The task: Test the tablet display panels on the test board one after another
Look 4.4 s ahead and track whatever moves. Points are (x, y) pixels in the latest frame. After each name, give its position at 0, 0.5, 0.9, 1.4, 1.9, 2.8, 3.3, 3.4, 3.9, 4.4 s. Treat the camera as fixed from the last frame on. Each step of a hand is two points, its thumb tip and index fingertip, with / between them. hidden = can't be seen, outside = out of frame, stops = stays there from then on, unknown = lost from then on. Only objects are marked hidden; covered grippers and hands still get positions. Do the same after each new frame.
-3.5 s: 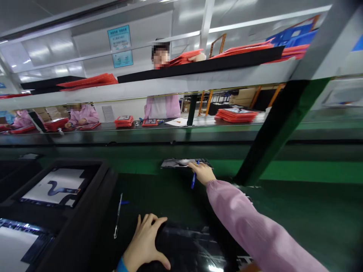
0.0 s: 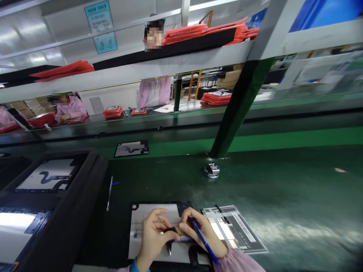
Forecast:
tablet display panel with black flex cable: (162, 233) (162, 233) (162, 233) (162, 233) (162, 233) (162, 233) (159, 226) (159, 225) (156, 218) (154, 200)
blue pen: (204, 241) (203, 244) (204, 245) (203, 246) (202, 249) (212, 247) (232, 225) (232, 227) (223, 220) (194, 214)
orange test ribbon cable: (178, 230) hidden hidden hidden hidden (186, 231) (196, 223) (196, 223) (196, 223) hidden
left hand: (180, 236)/(166, 212) (183, 238)/(168, 215) (183, 239)/(169, 216) (183, 239)/(170, 218) (183, 241)/(171, 219) (187, 244)/(171, 214) unknown
right hand: (179, 222)/(185, 225) (178, 225)/(183, 229) (178, 226)/(184, 229) (177, 228)/(183, 230) (175, 231)/(182, 232) (187, 218)/(182, 218) (221, 213)/(216, 205) (221, 213)/(215, 206) (215, 209)/(217, 210) (183, 197)/(188, 182)

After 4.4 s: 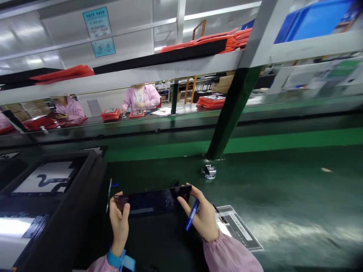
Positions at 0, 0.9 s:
left hand: (127, 200)/(122, 194) (136, 205)/(124, 193)
right hand: (181, 198)/(186, 183) (181, 207)/(190, 186)

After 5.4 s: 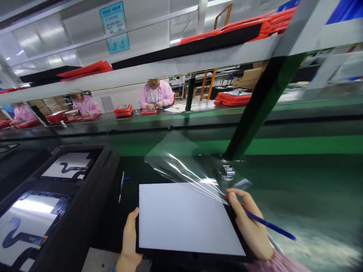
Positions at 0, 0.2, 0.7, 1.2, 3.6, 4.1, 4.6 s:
tablet display panel with black flex cable: hidden (186, 226) (179, 224) (175, 224) hidden (192, 229) (181, 233)
blue pen: (268, 224) (284, 241) (274, 240) (186, 237) (248, 225) (258, 257) hidden
clear protective film: (190, 168) (201, 166) hidden hidden hidden hidden hidden
right hand: (228, 192)/(227, 194) (238, 198)/(234, 199) (233, 221)/(231, 207) (172, 258)/(166, 255) (230, 210)/(231, 211) (239, 252)/(227, 244) unknown

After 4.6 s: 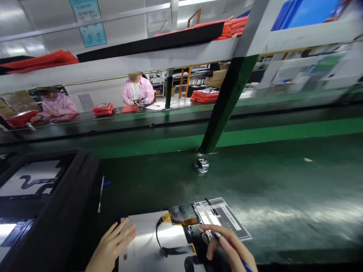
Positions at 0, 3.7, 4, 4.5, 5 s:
tablet display panel with black flex cable: (159, 243) (135, 135) stops
blue pen: hidden (225, 181) (210, 169) (194, 173) (175, 198)
chrome tally counter: (201, 165) (201, 165) (198, 162) (183, 163) (155, 183)
left hand: (112, 237)/(137, 230) (150, 180)/(154, 180) (153, 179)/(156, 181) (155, 182)/(157, 182) (158, 188)/(152, 176)

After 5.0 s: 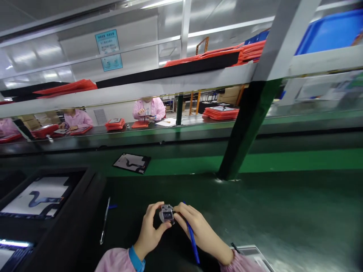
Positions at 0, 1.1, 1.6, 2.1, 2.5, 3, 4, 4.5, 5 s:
blue pen: (192, 240) (192, 226) (194, 226) (187, 233) (184, 231) (187, 233) hidden hidden (44, 219)
chrome tally counter: (167, 214) (172, 215) (172, 215) (174, 219) (173, 219) (173, 221) hidden hidden hidden
left hand: (170, 222)/(164, 204) (172, 223)/(170, 210) (173, 224)/(169, 208) (175, 228)/(170, 209) (175, 227)/(170, 208) (176, 229)/(170, 209) outside outside outside
right hand: (175, 214)/(171, 216) (176, 208)/(185, 231) (179, 206)/(186, 227) (174, 225)/(170, 209) (173, 226)/(169, 210) (176, 226)/(171, 212) unknown

